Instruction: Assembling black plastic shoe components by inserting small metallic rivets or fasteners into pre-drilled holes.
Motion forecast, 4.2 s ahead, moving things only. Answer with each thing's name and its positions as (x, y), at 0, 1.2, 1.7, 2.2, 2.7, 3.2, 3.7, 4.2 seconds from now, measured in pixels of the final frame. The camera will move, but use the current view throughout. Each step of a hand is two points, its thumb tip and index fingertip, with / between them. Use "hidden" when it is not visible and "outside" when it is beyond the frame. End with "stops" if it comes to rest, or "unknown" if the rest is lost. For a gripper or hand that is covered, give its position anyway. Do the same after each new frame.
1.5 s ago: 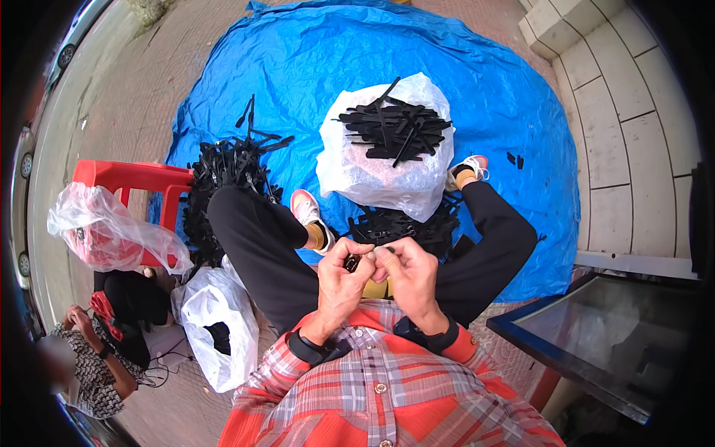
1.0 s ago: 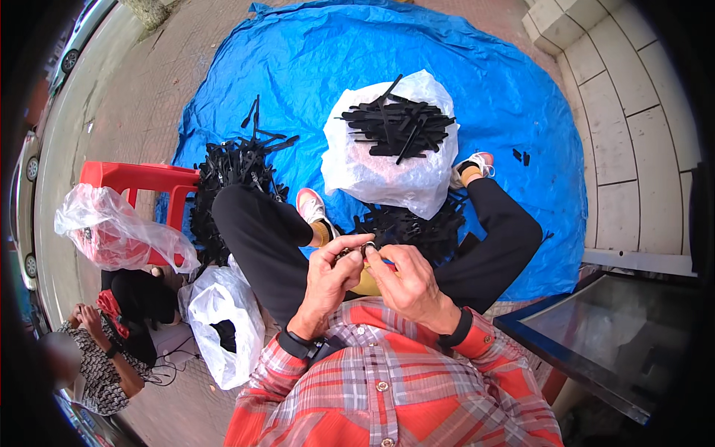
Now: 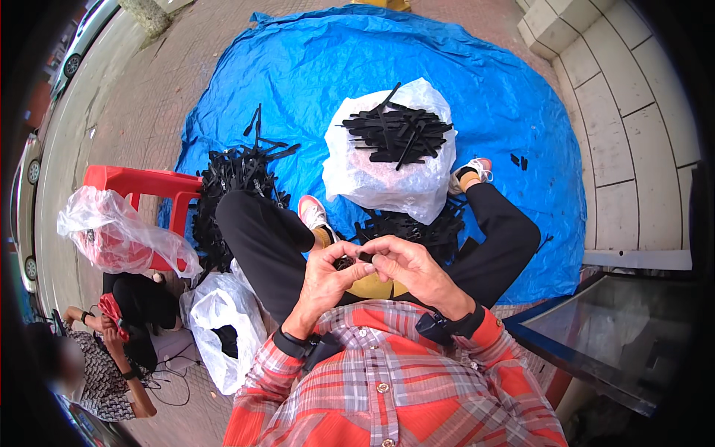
black strap: (366, 257) (374, 261) (392, 249) hidden hidden hidden hidden hidden
black strap: hidden hidden hidden (424, 140) (423, 214) (397, 241) (384, 252) (379, 265)
handful of small metal fasteners: (344, 263) hidden hidden (338, 257) (348, 242) (347, 251) (340, 252) (342, 260)
left hand: (370, 266)/(367, 259) (361, 249)/(376, 256) (371, 239)/(379, 242) (351, 255)/(357, 252) (358, 243)/(363, 233) (344, 241)/(355, 242) (356, 251)/(361, 241) (366, 263)/(368, 248)
right hand: (375, 259)/(362, 253) (379, 259)/(380, 268) (400, 243)/(403, 245) (420, 150)/(424, 142) (422, 209)/(412, 198) (401, 245)/(394, 227) (390, 263)/(391, 246) (380, 273)/(377, 260)

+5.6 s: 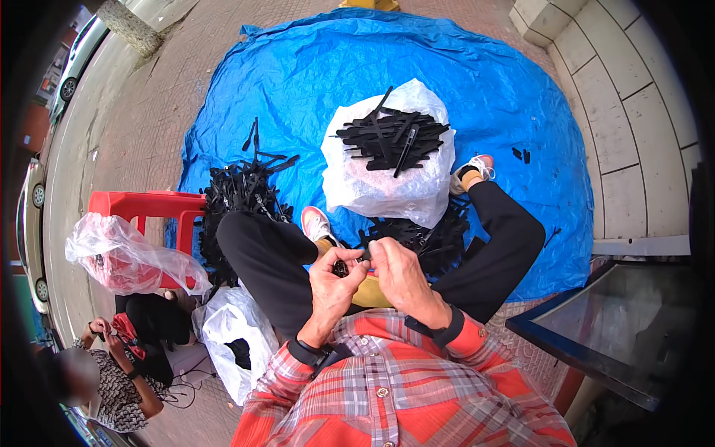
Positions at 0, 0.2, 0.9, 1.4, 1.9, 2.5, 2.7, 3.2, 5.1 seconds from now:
black strap: (366, 255) (378, 251) (381, 254) (382, 261) (366, 262) (364, 265) (361, 261) (378, 270) hidden
left hand: (367, 261)/(362, 256) (367, 265)/(362, 260) (362, 262)/(364, 255) (367, 263)/(367, 257) (352, 265)/(359, 250) (369, 269)/(367, 255) (368, 272)/(367, 261) (380, 278)/(377, 265) (355, 255)/(360, 249)
right hand: (371, 249)/(378, 256) (366, 252)/(376, 252) (376, 251)/(374, 260) (371, 260)/(374, 261) (373, 281)/(366, 259) (376, 268)/(373, 270) (372, 265)/(362, 255) (383, 262)/(386, 255) (411, 152)/(417, 155)

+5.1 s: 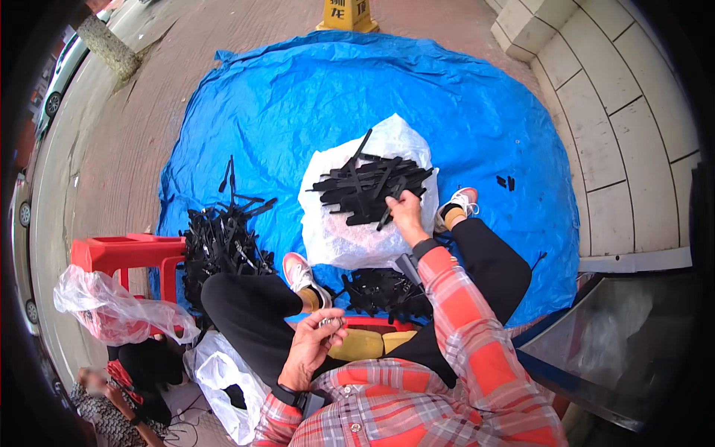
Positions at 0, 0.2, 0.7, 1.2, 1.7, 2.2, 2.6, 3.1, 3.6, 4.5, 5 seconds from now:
black strap: (391, 206) (402, 237) (364, 326) (373, 327) (363, 342) (355, 346) (354, 352) (350, 339) (367, 328) (369, 336) (370, 337)
handful of small metal fasteners: (330, 324) (330, 317) (336, 336) (341, 340) (340, 335) (336, 347) stops
left hand: (337, 321)/(341, 314) (340, 318)/(343, 305) (350, 340)/(350, 327) (353, 341)/(358, 331) (343, 328)/(350, 321) (359, 351)/(362, 338) (358, 354)/(359, 341) (359, 341)/(356, 331) (357, 339)/(354, 331) (354, 342)/(359, 334) (358, 341)/(359, 337)
right hand: (388, 198)/(394, 201) (396, 232)/(408, 209) (382, 344)/(378, 324) (385, 341)/(382, 324) (374, 350)/(367, 339) (370, 351)/(367, 333) (369, 352)/(367, 355) (352, 339)/(365, 335) (360, 326)/(361, 330) (365, 333)/(363, 338) (359, 336)/(360, 340)

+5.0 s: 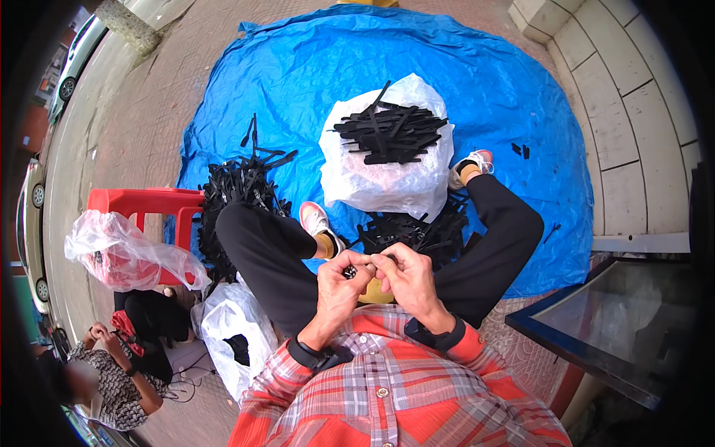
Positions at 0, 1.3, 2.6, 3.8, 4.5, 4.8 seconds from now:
black strap: (385, 259) (367, 262) (374, 263) hidden hidden hidden
black strap: hidden hidden hidden (380, 139) (408, 249) (388, 259)
handful of small metal fasteners: (349, 272) (344, 273) (338, 264) (343, 259) (352, 249) (348, 263)
left hand: (372, 265)/(373, 261) (370, 271)/(370, 256) (359, 256)/(366, 250) (354, 256)/(360, 253) (347, 237)/(359, 236) (348, 252)/(362, 256)
right hand: (374, 257)/(374, 264) (381, 270)/(380, 269) (390, 263)/(388, 279) (389, 147)/(377, 139) (405, 249)/(406, 216) (392, 270)/(388, 252)

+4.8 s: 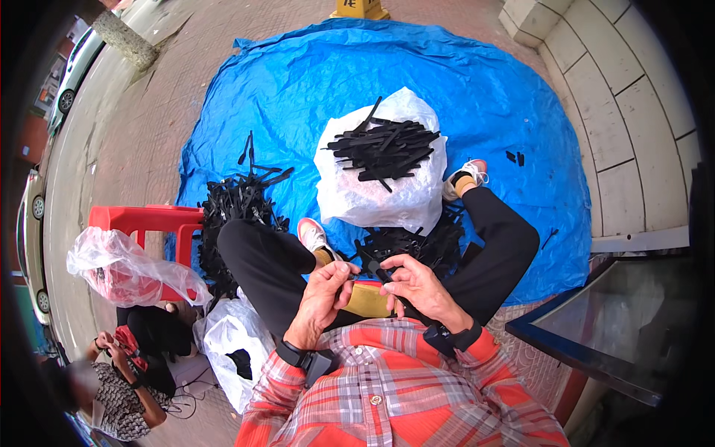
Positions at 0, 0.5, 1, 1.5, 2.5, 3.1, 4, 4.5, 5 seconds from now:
black strap: (383, 275) (373, 291) (361, 292) (362, 295) (361, 266) (376, 264) (364, 275) (360, 273) (374, 286)
handful of small metal fasteners: (344, 279) (344, 285) (338, 293) (338, 296) (338, 284) stops
left hand: (344, 268)/(358, 272) (356, 286)/(360, 275) (362, 300)/(361, 286) (362, 302)/(362, 290) (361, 275)/(354, 268) (360, 273)/(362, 267) (368, 278)/(368, 274) (346, 275)/(356, 265) (357, 285)/(364, 278)
right hand: (387, 285)/(383, 268) (379, 292)/(372, 288) (375, 298)/(377, 302) (374, 297)/(374, 305) (360, 264)/(366, 266) (368, 262)/(369, 272) (365, 275)/(369, 272) (371, 292)/(362, 275) (369, 289)/(372, 280)

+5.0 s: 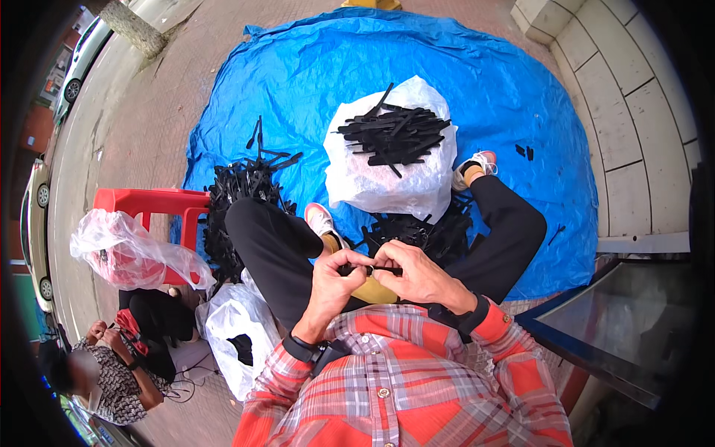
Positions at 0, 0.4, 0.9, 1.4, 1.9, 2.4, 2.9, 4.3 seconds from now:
black strap: (382, 269) (363, 258) (370, 264) (379, 272) (378, 265) (379, 262) (386, 259) hidden
black strap: (393, 168) (393, 168) (393, 168) (393, 168) (393, 168) (393, 168) (393, 168) (395, 237)
handful of small metal fasteners: (345, 269) (340, 270) (343, 270) (351, 275) (346, 270) hidden hidden (357, 243)
left hand: (364, 268)/(372, 261) (373, 272)/(368, 259) (378, 275)/(369, 265) (384, 282)/(380, 267) (379, 274)/(373, 255) (381, 259)/(389, 264) (383, 261)/(387, 260) (355, 232)/(368, 229)
right hand: (377, 272)/(380, 263) (376, 264)/(367, 261) (378, 261)/(373, 261) (386, 273)/(387, 259) (390, 264)/(388, 270) (388, 260)/(394, 262) (394, 262)/(400, 265) (400, 241)/(394, 231)

